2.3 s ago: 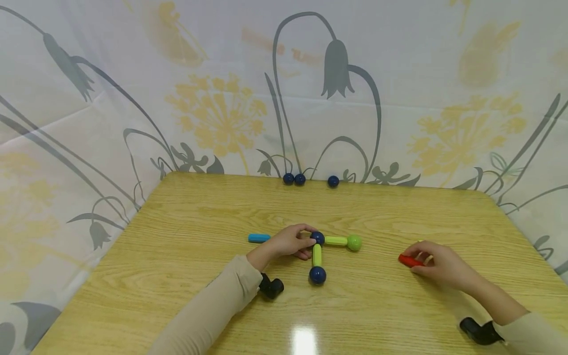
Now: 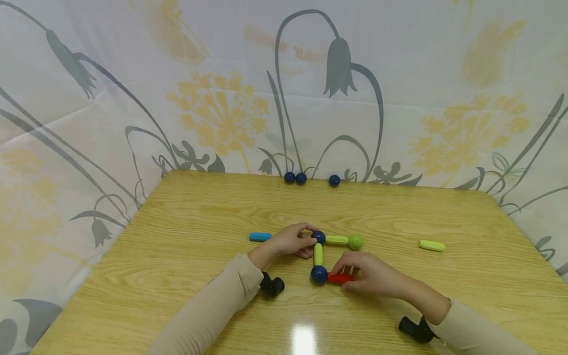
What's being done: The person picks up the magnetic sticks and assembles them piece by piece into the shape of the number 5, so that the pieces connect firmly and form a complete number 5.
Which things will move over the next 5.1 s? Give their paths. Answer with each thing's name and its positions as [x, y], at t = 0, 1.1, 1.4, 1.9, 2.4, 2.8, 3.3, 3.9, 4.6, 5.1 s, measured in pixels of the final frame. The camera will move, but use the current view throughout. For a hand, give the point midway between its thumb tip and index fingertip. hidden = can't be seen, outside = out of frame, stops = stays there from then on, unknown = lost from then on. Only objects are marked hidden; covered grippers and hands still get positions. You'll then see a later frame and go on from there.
dark blue magnetic ball: [335, 180] [335, 180] [335, 180] [335, 180] [335, 180] [335, 180] [335, 180] [336, 181] [340, 200] [345, 211]
right hand: [338, 280] [355, 251] [359, 244] [362, 231] [356, 220] [348, 209] [346, 199] [342, 189] [341, 201] [346, 211]

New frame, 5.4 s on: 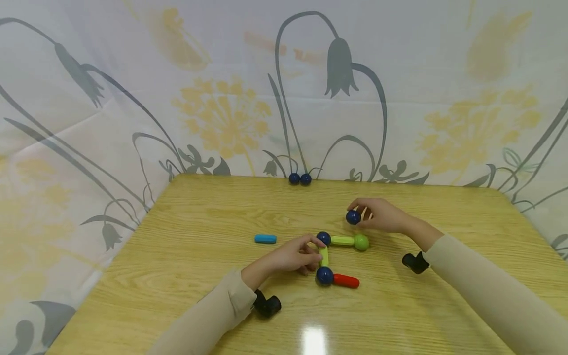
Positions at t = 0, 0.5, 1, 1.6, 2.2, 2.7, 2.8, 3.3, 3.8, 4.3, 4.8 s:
red magnetic stick: [346, 281] [346, 281] [347, 280] [343, 267] stops
magnetic assembly of lime sticks and balls: [324, 254] [325, 255] [325, 254] [321, 245] stops
dark blue magnetic ball: [353, 217] [360, 234] [366, 245] [367, 262] [365, 268] stops
left hand: [326, 251] [330, 263] [331, 265] [327, 255] [328, 254] [328, 254] [328, 254] [328, 254] [329, 251] stops
right hand: [354, 218] [360, 233] [366, 246] [367, 263] [364, 270] [378, 264] [382, 263] [402, 258] [418, 253] [432, 247] [434, 248]

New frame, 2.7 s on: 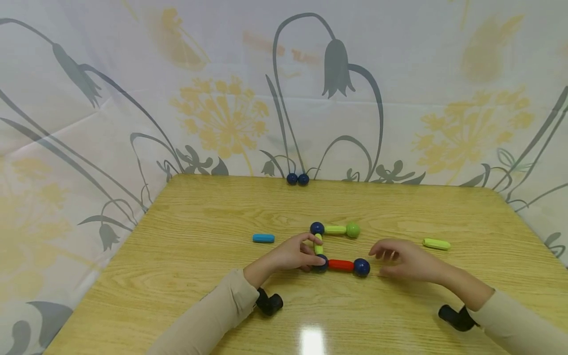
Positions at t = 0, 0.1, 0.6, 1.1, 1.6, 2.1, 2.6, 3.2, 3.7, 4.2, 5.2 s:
lime green magnetic stick: [437, 244] [437, 244] [437, 244] [437, 244] [437, 243] [437, 244] [423, 250] [399, 268] [384, 283] [371, 286] [361, 288]
right hand: [375, 262] [379, 261] [398, 257] [414, 251] [428, 245] [430, 247] [417, 251] [392, 265] [374, 267] [364, 265] [361, 265]

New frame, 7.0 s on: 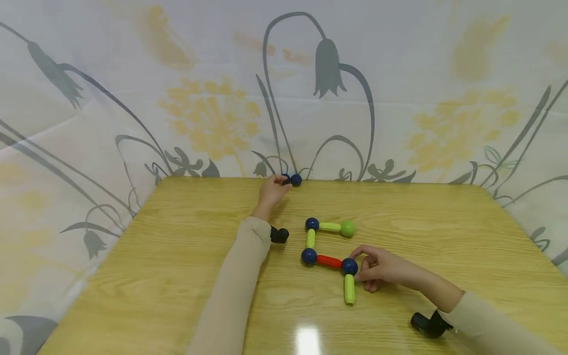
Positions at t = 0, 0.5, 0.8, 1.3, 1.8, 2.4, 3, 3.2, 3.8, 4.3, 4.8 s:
dark blue magnetic ball: [285, 179] [285, 179] [287, 185] [284, 193] [300, 221] [330, 261] [349, 300] [348, 302] [357, 301] stops
left hand: [292, 182] [292, 177] [291, 181] [293, 192] [308, 218] [337, 260] [354, 299] [354, 302] [346, 280] [290, 233] [268, 238]
right hand: [355, 267] [354, 267] [353, 267] [352, 263] [353, 260] [352, 258] [353, 255] stops

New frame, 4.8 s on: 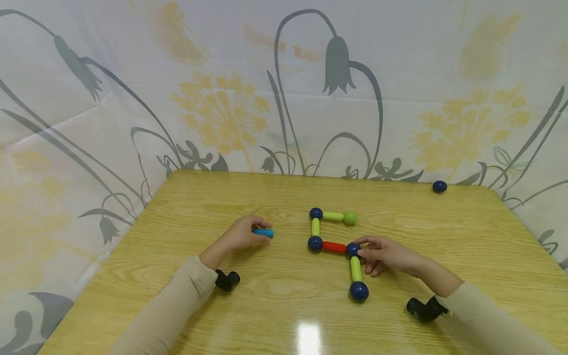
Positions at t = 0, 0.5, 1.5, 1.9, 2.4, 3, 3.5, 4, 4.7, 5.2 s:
light blue magnetic stick: [264, 233] [265, 236] [299, 258] [312, 270] [329, 280] [342, 287] stops
left hand: [275, 232] [273, 236] [306, 258] [319, 269] [335, 280] [347, 287] [328, 259] [318, 241] stops

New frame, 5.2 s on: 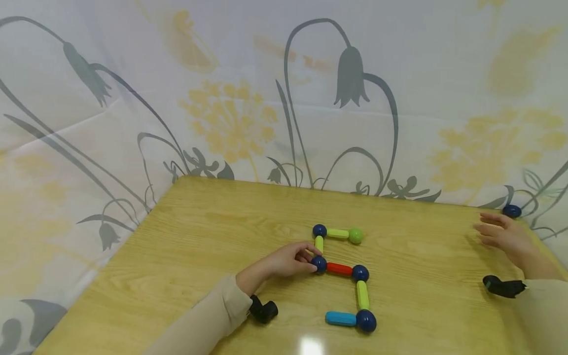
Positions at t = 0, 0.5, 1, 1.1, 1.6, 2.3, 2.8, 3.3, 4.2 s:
dark blue magnetic ball: [511, 211] [511, 211] [483, 211] [474, 212] [436, 225] [410, 253] [375, 282] [341, 296] [317, 307]

